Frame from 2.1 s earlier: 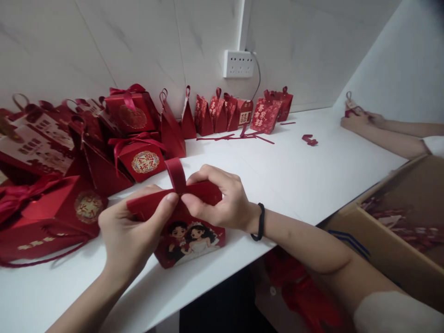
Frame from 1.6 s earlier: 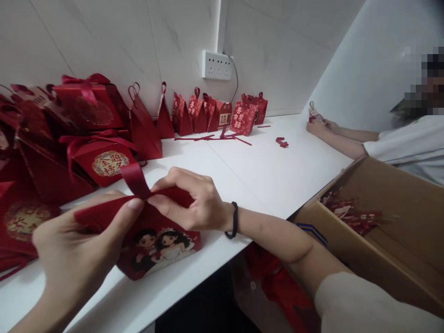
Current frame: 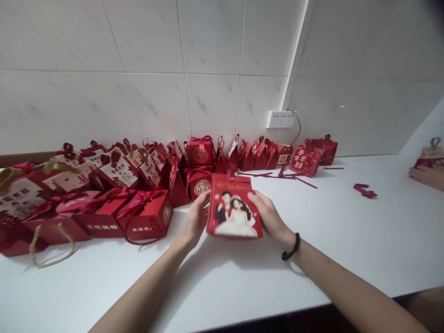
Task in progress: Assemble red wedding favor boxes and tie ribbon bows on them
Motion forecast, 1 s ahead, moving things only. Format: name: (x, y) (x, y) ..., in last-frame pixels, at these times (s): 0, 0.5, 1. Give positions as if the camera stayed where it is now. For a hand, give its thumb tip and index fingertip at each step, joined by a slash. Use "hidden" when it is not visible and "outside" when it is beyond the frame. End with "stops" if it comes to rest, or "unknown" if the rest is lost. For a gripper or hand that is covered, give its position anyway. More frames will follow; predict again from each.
red favor box with bride and groom picture: (233, 207) (247, 191) (242, 187)
left hand: (206, 193)/(217, 192) (233, 216)/(221, 182) (221, 214)/(219, 187)
right hand: (246, 193)/(241, 194) (246, 196)/(247, 196) (256, 181)/(244, 182)

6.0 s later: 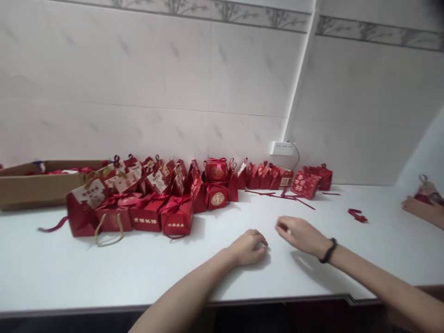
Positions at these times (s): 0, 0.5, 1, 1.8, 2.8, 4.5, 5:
red square favor box with gold emblem, ribbon and cord handle: (178, 218) (175, 218) (237, 229) (235, 217) stops
right hand: (276, 225)/(278, 233) (179, 224)/(186, 193) (249, 216)/(236, 190) (247, 211)/(248, 198) (246, 183)/(238, 184) unknown

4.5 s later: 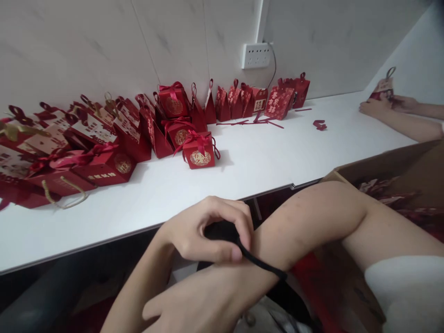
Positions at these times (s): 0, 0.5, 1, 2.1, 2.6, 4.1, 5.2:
left hand: (249, 261)/(248, 262) (257, 215)/(252, 219) (263, 205)/(254, 220) unknown

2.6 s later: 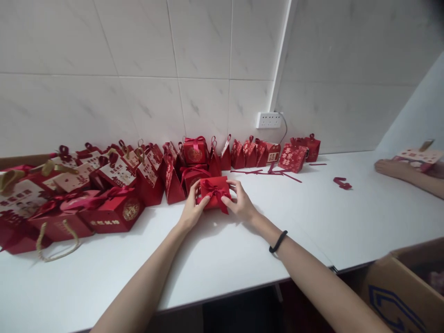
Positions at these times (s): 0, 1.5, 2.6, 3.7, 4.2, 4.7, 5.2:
red square favor box with gold emblem, ribbon and cord handle: (214, 194) (220, 199) (215, 207) (213, 213) (215, 212) (218, 213) (220, 213)
left hand: (209, 194)/(202, 180) (152, 181)/(150, 185) (201, 158)/(193, 164) (211, 195)/(212, 197) (212, 194)/(212, 196) (210, 192)/(211, 195) (212, 196)/(211, 199)
right hand: (223, 197)/(226, 183) (268, 165)/(272, 173) (219, 181)/(224, 186) (214, 192)/(214, 196) (215, 192)/(217, 195) (218, 193)/(219, 195) (220, 194)/(220, 197)

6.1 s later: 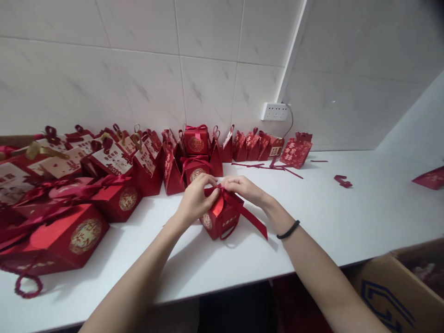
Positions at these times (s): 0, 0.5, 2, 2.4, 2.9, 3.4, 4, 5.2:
red square favor box with gold emblem, ribbon and cord handle: (221, 214) (219, 210) (203, 208) (195, 218) (192, 214) (192, 214) (209, 216) (209, 217)
left hand: (217, 188)/(217, 189) (203, 183)/(203, 183) (188, 112)/(187, 129) (198, 115)/(200, 109) (170, 104)/(169, 96) (206, 122)/(209, 108) (222, 120)/(228, 118) (210, 114)/(212, 116)
right hand: (222, 187)/(228, 193) (221, 197)/(229, 197) (224, 124)/(219, 129) (215, 134)/(212, 139) (220, 151)/(222, 155) (224, 123)/(220, 133) (217, 129)/(222, 127) (217, 132)/(213, 143)

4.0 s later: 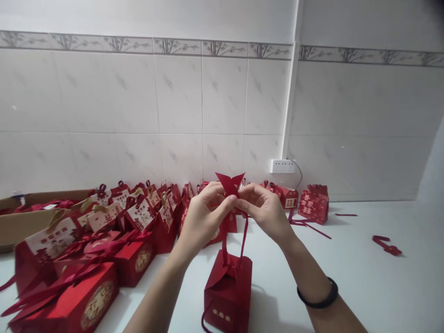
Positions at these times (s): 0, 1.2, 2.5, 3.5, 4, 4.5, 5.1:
left hand: (237, 196)/(241, 194) (227, 191)/(229, 190) (234, 201)/(235, 201) (189, 238)/(186, 238) (174, 273)/(177, 260) (214, 275)/(203, 286) (208, 277)/(196, 283)
right hand: (233, 203)/(237, 198) (233, 206)/(230, 212) (235, 202)/(236, 200) (324, 253)/(311, 246) (346, 318)/(343, 326) (249, 278)/(257, 297) (259, 286)/(268, 304)

